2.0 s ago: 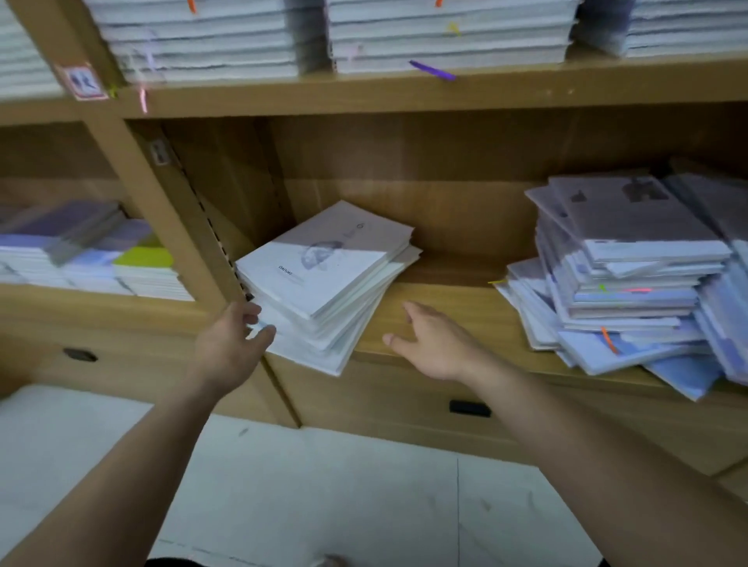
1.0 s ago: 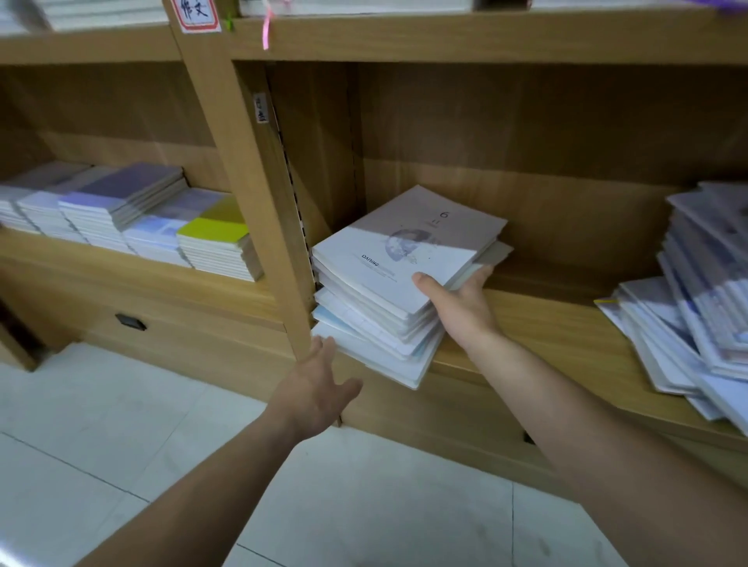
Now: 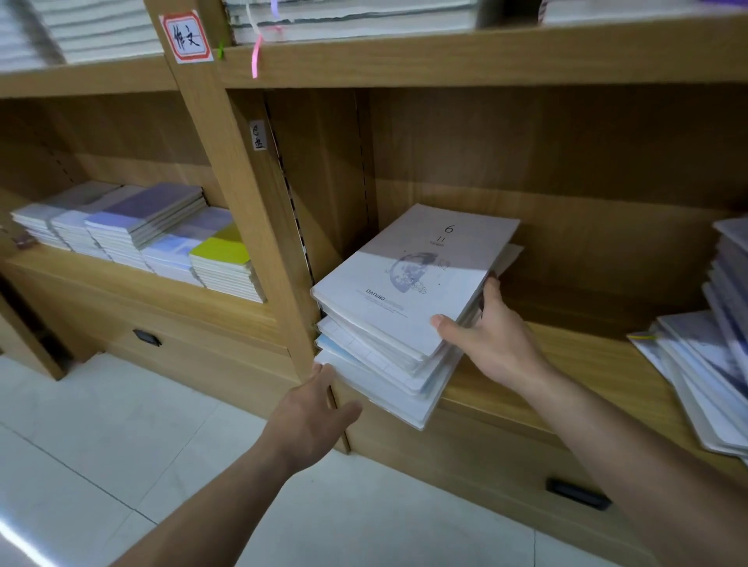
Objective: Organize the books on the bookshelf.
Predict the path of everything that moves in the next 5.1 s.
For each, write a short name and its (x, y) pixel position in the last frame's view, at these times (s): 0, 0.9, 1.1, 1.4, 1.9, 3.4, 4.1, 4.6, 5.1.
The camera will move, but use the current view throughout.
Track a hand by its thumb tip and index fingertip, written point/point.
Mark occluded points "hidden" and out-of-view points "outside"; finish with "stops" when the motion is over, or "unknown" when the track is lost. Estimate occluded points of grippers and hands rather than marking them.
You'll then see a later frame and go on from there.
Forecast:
stack of large white notebooks: (413, 295) (410, 302) (413, 304) (435, 313) (435, 309) (425, 292) (424, 294) (408, 290) (407, 290)
left hand: (360, 399)/(346, 389) (354, 396)/(323, 347) (358, 401)/(326, 352) (395, 448)/(374, 394) (393, 350)/(375, 321) (347, 370)/(324, 349) (391, 420)/(360, 371) (382, 400)/(355, 371) (519, 425)/(497, 374)
right hand: (430, 323)/(466, 279) (444, 369)/(479, 301) (457, 369)/(491, 297) (486, 372)/(500, 314) (474, 336)/(506, 289) (435, 393)/(478, 339) (452, 349)/(476, 297) (422, 346)/(456, 296) (680, 402)/(694, 329)

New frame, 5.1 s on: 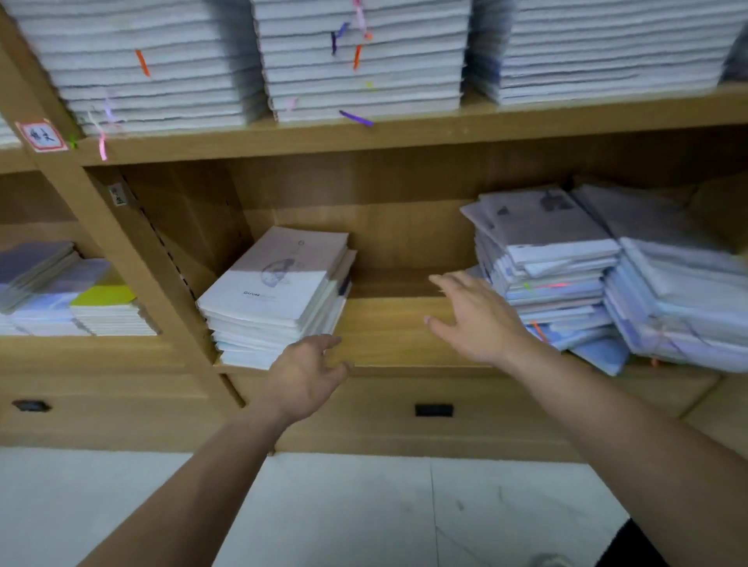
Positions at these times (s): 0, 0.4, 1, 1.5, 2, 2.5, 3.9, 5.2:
bunch of small notebooks with white top cover: (547, 240) (547, 240) (547, 240) (547, 240) (547, 240) (547, 240) (483, 253) (398, 291)
left hand: (349, 357)/(338, 331) (476, 287)/(455, 268) (515, 267)/(484, 256) (503, 329)/(479, 302) (503, 315)/(491, 301) (511, 308)/(483, 285) (460, 268)/(456, 265) (398, 303)/(380, 299)
right hand: (425, 314)/(433, 273) (607, 261)/(615, 235) (623, 270)/(638, 233) (567, 344)/(587, 309) (558, 338)/(589, 296) (563, 324)/(590, 282) (534, 255)/(549, 256) (427, 298)/(438, 284)

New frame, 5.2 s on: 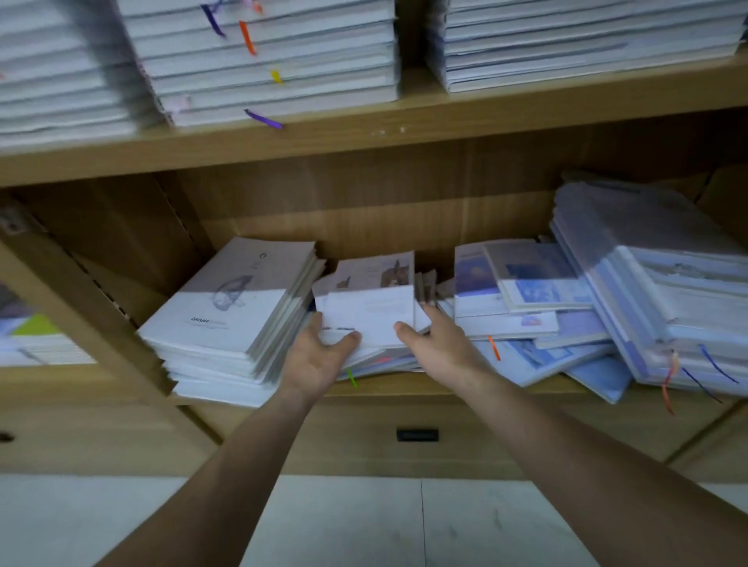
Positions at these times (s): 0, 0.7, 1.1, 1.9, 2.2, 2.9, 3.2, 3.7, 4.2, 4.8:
bunch of small notebooks with white top cover: (368, 310) (407, 355) stops
small notebook with blue pictures: (538, 277) (538, 278) (549, 283) (548, 303) (546, 301) (497, 286) (370, 296) stops
left hand: (361, 329)/(346, 320) (500, 276)/(479, 276) (521, 278)/(490, 270) (508, 279)/(487, 280) (503, 283)/(488, 285) (457, 286)/(444, 283) (348, 307)/(333, 298) (383, 327)/(364, 301) (393, 325)/(377, 301) (393, 328)/(378, 301)
right hand: (398, 321)/(413, 301) (539, 338)/(554, 299) (539, 348)/(549, 301) (546, 355)/(546, 319) (546, 351)/(552, 318) (511, 355)/(513, 307) (457, 366)/(457, 322) (511, 333)/(532, 316) (476, 329)/(528, 310) (501, 322)/(526, 323)

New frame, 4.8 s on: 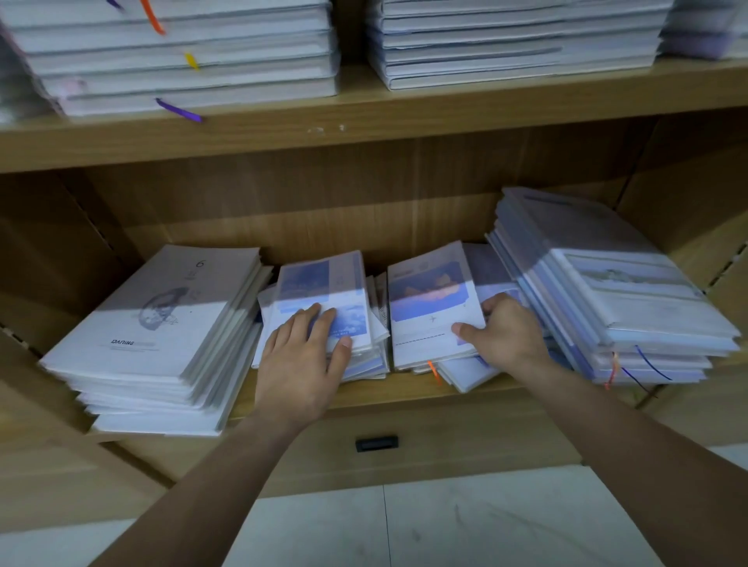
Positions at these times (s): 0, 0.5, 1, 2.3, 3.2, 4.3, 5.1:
cloud-cover notebook with orange ribbon: (434, 304) (444, 317) (449, 270) (361, 310) stops
large purple notebook: (493, 276) (493, 276) (493, 276) (493, 276) (491, 288) (478, 300) (476, 303)
left hand: (345, 337)/(329, 309) (345, 338)/(329, 311) (324, 340)/(309, 320) (491, 326)/(461, 305) (506, 302)/(491, 310) (485, 319)/(461, 311) (484, 305)/(452, 296)
right hand: (454, 324)/(477, 322) (470, 338)/(499, 329) (492, 280)/(482, 276) (591, 325)/(612, 275) (572, 373)/(596, 269) (563, 374)/(592, 259) (553, 364)/(588, 256)

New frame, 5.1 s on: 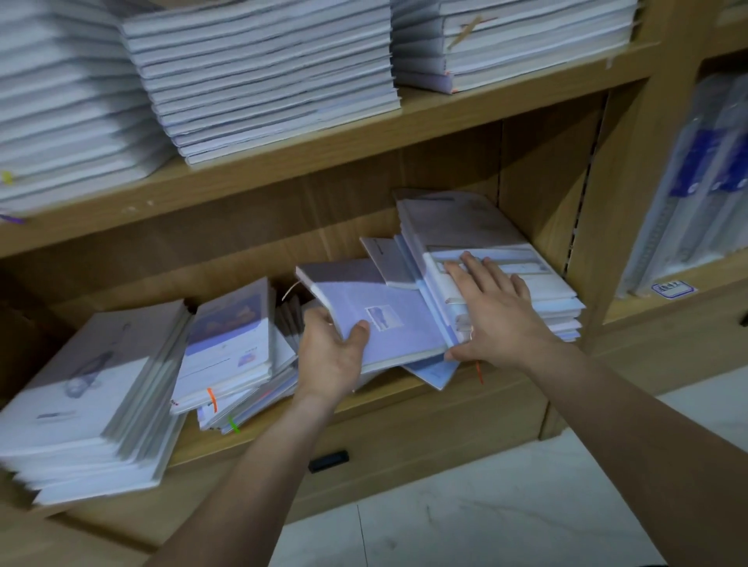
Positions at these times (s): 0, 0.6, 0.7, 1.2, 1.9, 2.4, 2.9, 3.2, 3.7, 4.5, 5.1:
large purple notebook: (374, 313) (354, 323) (341, 326) (238, 361) (201, 389) (189, 376) (201, 371) (206, 377) (152, 356) (67, 387) (32, 392)
left hand: (364, 316)/(338, 313) (314, 321)/(287, 317) (288, 327)/(265, 325) (156, 372)/(124, 376) (156, 444)/(164, 450) (126, 438)/(122, 477) (142, 413)/(94, 403) (141, 422)/(113, 448) (28, 430)/(40, 430) outside outside
right hand: (441, 355)/(450, 255) (443, 354)/(455, 259) (443, 357)/(456, 263) (356, 364)/(367, 333) (267, 382)/(299, 340) (242, 366)/(273, 315) (243, 361)/(270, 339) (246, 357)/(259, 359) (208, 326)/(190, 320) (106, 377)/(127, 372) (27, 453)/(91, 365)

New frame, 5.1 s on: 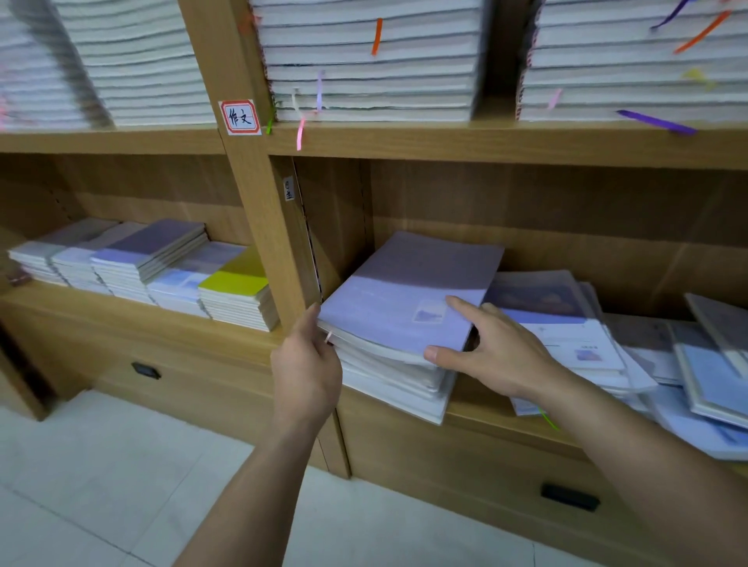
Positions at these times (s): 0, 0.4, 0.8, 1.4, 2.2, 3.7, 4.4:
large purple notebook: (415, 292) (409, 293) (438, 296) (532, 357) outside outside outside
small thin white notebook: (722, 330) (722, 330) (722, 330) (722, 330) hidden (732, 342) outside
left hand: (313, 340)/(313, 301) (335, 357)/(341, 339) (340, 333)/(343, 323) (480, 389)/(454, 407) outside outside/(699, 292) outside/(736, 355)
right hand: (423, 349)/(449, 289) (418, 333)/(454, 288) (483, 316)/(491, 291) (609, 387)/(615, 364) outside outside outside

